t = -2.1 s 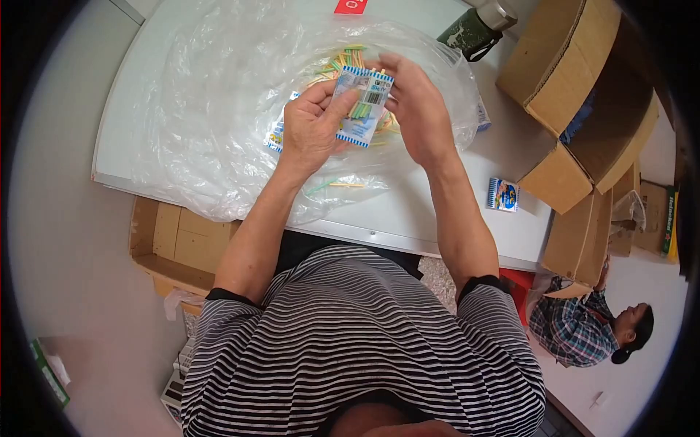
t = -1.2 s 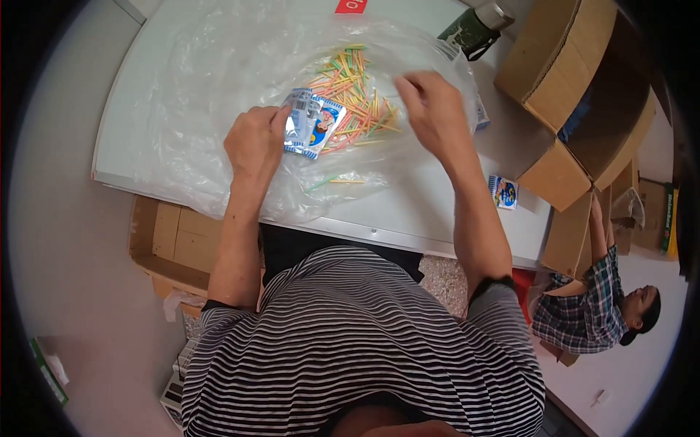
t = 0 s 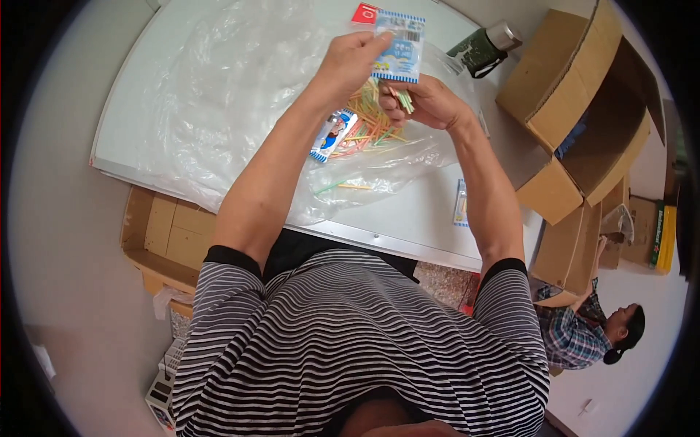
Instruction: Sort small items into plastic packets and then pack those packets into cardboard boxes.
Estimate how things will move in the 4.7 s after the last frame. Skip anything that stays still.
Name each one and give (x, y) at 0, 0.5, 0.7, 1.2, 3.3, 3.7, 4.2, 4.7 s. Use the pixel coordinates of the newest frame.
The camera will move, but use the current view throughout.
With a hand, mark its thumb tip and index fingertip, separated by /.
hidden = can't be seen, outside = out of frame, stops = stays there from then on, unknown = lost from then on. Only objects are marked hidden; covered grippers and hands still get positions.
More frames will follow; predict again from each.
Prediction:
blue and white candy packet: (398, 47) (385, 43) (343, 41) (353, 69) (393, 124) (391, 118) (396, 113) (471, 170)
bunch of colorful candy sticks: (401, 99) (386, 105) (399, 86) (388, 90) (418, 76) (416, 78) (380, 119) hidden
left hand: (389, 37)/(392, 54) (367, 38)/(370, 54) (321, 35)/(332, 40) (328, 69)/(344, 62) (379, 116)/(379, 124) (379, 111)/(375, 122) (378, 108)/(379, 105) (331, 124)/(317, 114)
right hand: (387, 79)/(390, 97) (375, 88)/(372, 99) (394, 69)/(385, 82) (398, 72)/(384, 73) (419, 67)/(404, 71) (417, 70)/(398, 78) (412, 71)/(372, 66) (476, 160)/(479, 147)

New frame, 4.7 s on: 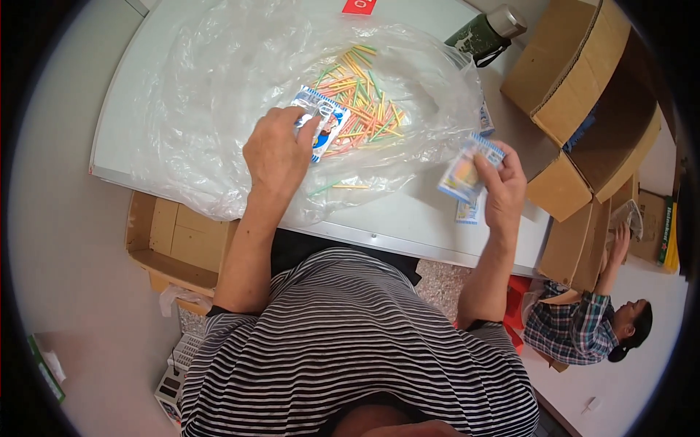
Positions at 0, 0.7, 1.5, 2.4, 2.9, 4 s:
blue and white candy packet: (470, 169) (454, 185) stops
blue and white candy packet: (307, 113) (302, 99) (326, 137) (308, 123) (297, 83) (329, 64)
blue and white candy packet: hidden hidden (342, 132) (329, 119) (327, 81) (347, 40)
bunch of colorful candy sticks: hidden hidden (365, 110) (359, 118) (399, 93) (403, 85)
left hand: (320, 122)/(306, 112) (293, 106)/(287, 108) (313, 137)/(309, 135) (300, 121)/(305, 130) (289, 81)/(300, 94) (317, 54)/(322, 59)
right hand: (477, 156)/(481, 141) (398, 115)/(381, 103) (378, 120)/(364, 103) (358, 113)/(381, 120) (396, 90)/(392, 107) (403, 67)/(382, 76)

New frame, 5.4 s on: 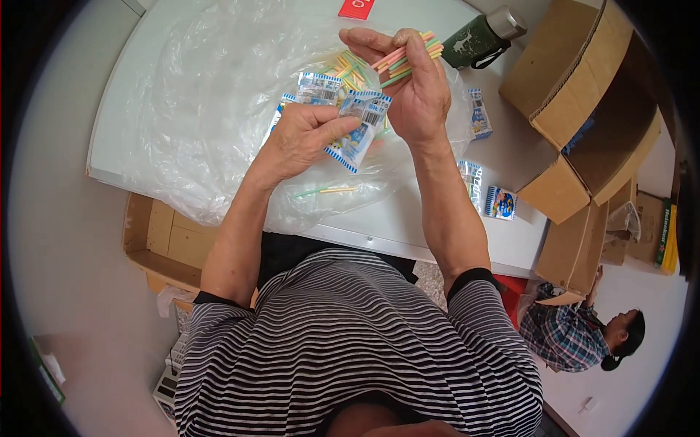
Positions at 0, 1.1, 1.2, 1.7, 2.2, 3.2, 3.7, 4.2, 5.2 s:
blue and white candy packet: (358, 130) (349, 120) (346, 119) (467, 191) (426, 210) stops
blue and white candy packet: (318, 91) (318, 91) (318, 91) (318, 91) (320, 96) (275, 91) (234, 89) (315, 31) (264, 36)
bunch of colorful candy sticks: (408, 59) (350, 121) (349, 120) hidden hidden hidden hidden hidden hidden
bunch of colorful candy sticks: hidden hidden hidden hidden hidden (350, 111) (379, 108) (395, 95) (360, 56)
left hand: (354, 123)/(354, 133) (350, 110)/(353, 103) (348, 108)/(352, 102) (298, 123)/(273, 119) (317, 95)/(296, 101) (281, 84)/(289, 98) (248, 77)/(266, 80) (319, 27)/(338, 43) (270, 31)/(289, 34)
right hand: (419, 39)/(387, 45) (382, 61)/(345, 68) (383, 80)/(359, 78) (475, 178)/(479, 169) (392, 115)/(406, 105) (348, 104)/(370, 103) (376, 92)/(381, 103) (391, 83)/(383, 93) (358, 59)/(371, 57)

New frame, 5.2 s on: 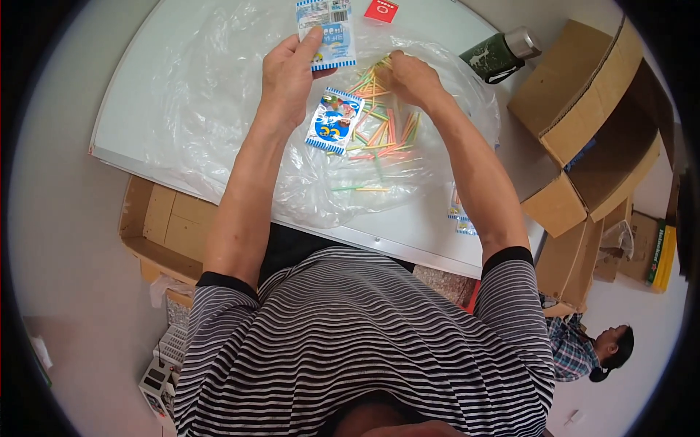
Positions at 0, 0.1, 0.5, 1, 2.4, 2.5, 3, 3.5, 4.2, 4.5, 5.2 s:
blue and white candy packet: (326, 33) (318, 34) (312, 39) (412, 38) (377, 63) (376, 67) (384, 89) (390, 112) (407, 138) (403, 137) (399, 129)
bunch of colorful candy sticks: (385, 68) (384, 70) (404, 70) (409, 106) (397, 109) (407, 112) (429, 117) (447, 109) (440, 98) (436, 100) (393, 132)
left hand: (319, 30)/(333, 36) (313, 31)/(327, 37) (308, 35)/(323, 40) (393, 31)/(403, 44) (359, 62)/(377, 65) (366, 67)/(374, 72) (376, 86)/(374, 92) (374, 106)/(367, 120) (396, 132)/(392, 146) (396, 129)/(394, 142) (389, 122)/(392, 118)
right hand: (384, 70)/(394, 70) (383, 71)/(394, 71) (401, 64)/(412, 79) (405, 82)/(401, 94) (408, 83)/(401, 82) (420, 86)/(412, 85) (441, 94)/(431, 91) (465, 87)/(455, 82) (464, 80)/(446, 72) (455, 86)/(440, 76) (419, 100)/(400, 74)

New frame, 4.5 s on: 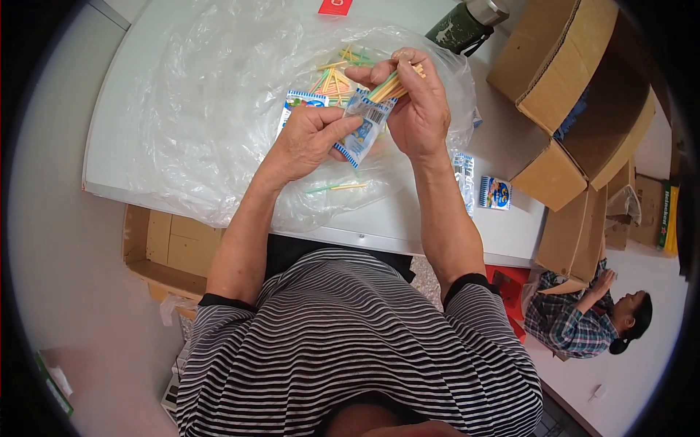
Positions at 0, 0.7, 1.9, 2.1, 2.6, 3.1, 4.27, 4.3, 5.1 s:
blue and white candy packet: (361, 128) (352, 120) (435, 190) stops
blue and white candy packet: (302, 110) (302, 110) (293, 117) (301, 113) (329, 140) (327, 134) (306, 118) (305, 118) (357, 31)
bunch of colorful candy sticks: (394, 83) (355, 125) hidden hidden hidden hidden hidden hidden hidden
bunch of colorful candy sticks: hidden hidden hidden hidden hidden hidden (361, 124) (362, 124) (384, 92)
left hand: (359, 120)/(361, 134) (351, 115)/(356, 110) (275, 111)/(269, 114) (312, 125)/(309, 117) (321, 148)/(320, 139) (314, 142)/(312, 138) (295, 119)/(296, 141) (294, 119)/(295, 140) (343, 25)/(353, 49)
right hand: (411, 64)/(393, 57) (371, 86)/(352, 63) (354, 96)/(346, 76) (343, 96)/(326, 74) (346, 98)/(342, 84) (352, 69)/(361, 72) (360, 112)/(378, 110) (361, 112)/(378, 110) (379, 80)/(374, 102)

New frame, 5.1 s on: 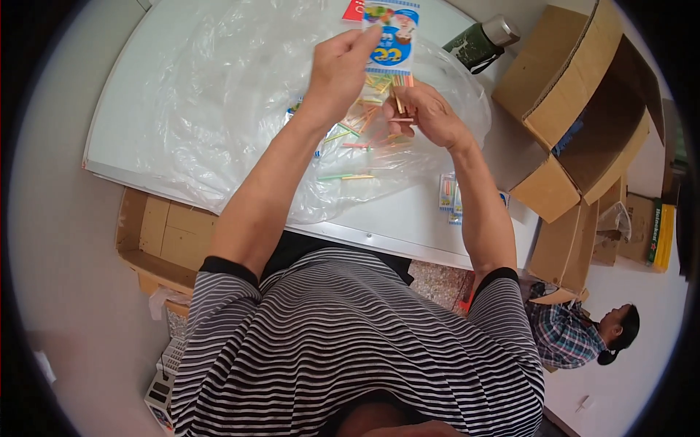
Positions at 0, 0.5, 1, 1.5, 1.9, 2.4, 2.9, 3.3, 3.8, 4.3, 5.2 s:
blue and white candy packet: (388, 38) (405, 60) (356, 72) (382, 61) (350, 82) (364, 116) (368, 126) (376, 137) (374, 134) (379, 142) (376, 131)
bunch of colorful candy sticks: (401, 98) (382, 118) (394, 109) (375, 123) (405, 104) (417, 86) (426, 82) (427, 83) (428, 84) (415, 94) hidden
left hand: (374, 31)/(379, 55) (396, 55)/(394, 74) (339, 60)/(348, 62) (368, 47)/(370, 51) (344, 69)/(348, 76) (360, 104)/(363, 107) (362, 114)/(360, 123) (369, 125)/(368, 130) (368, 126)/(367, 133) (375, 134)/(376, 138) (374, 126)/(374, 127)
right hand: (399, 87)/(391, 108) (377, 96)/(367, 111) (393, 100)/(376, 101) (367, 116)/(355, 120) (404, 91)/(388, 97) (423, 72)/(401, 75) (432, 69)/(406, 69) (437, 69)/(411, 71) (438, 71)/(413, 74) (427, 78)/(400, 87) (402, 117)/(391, 100)

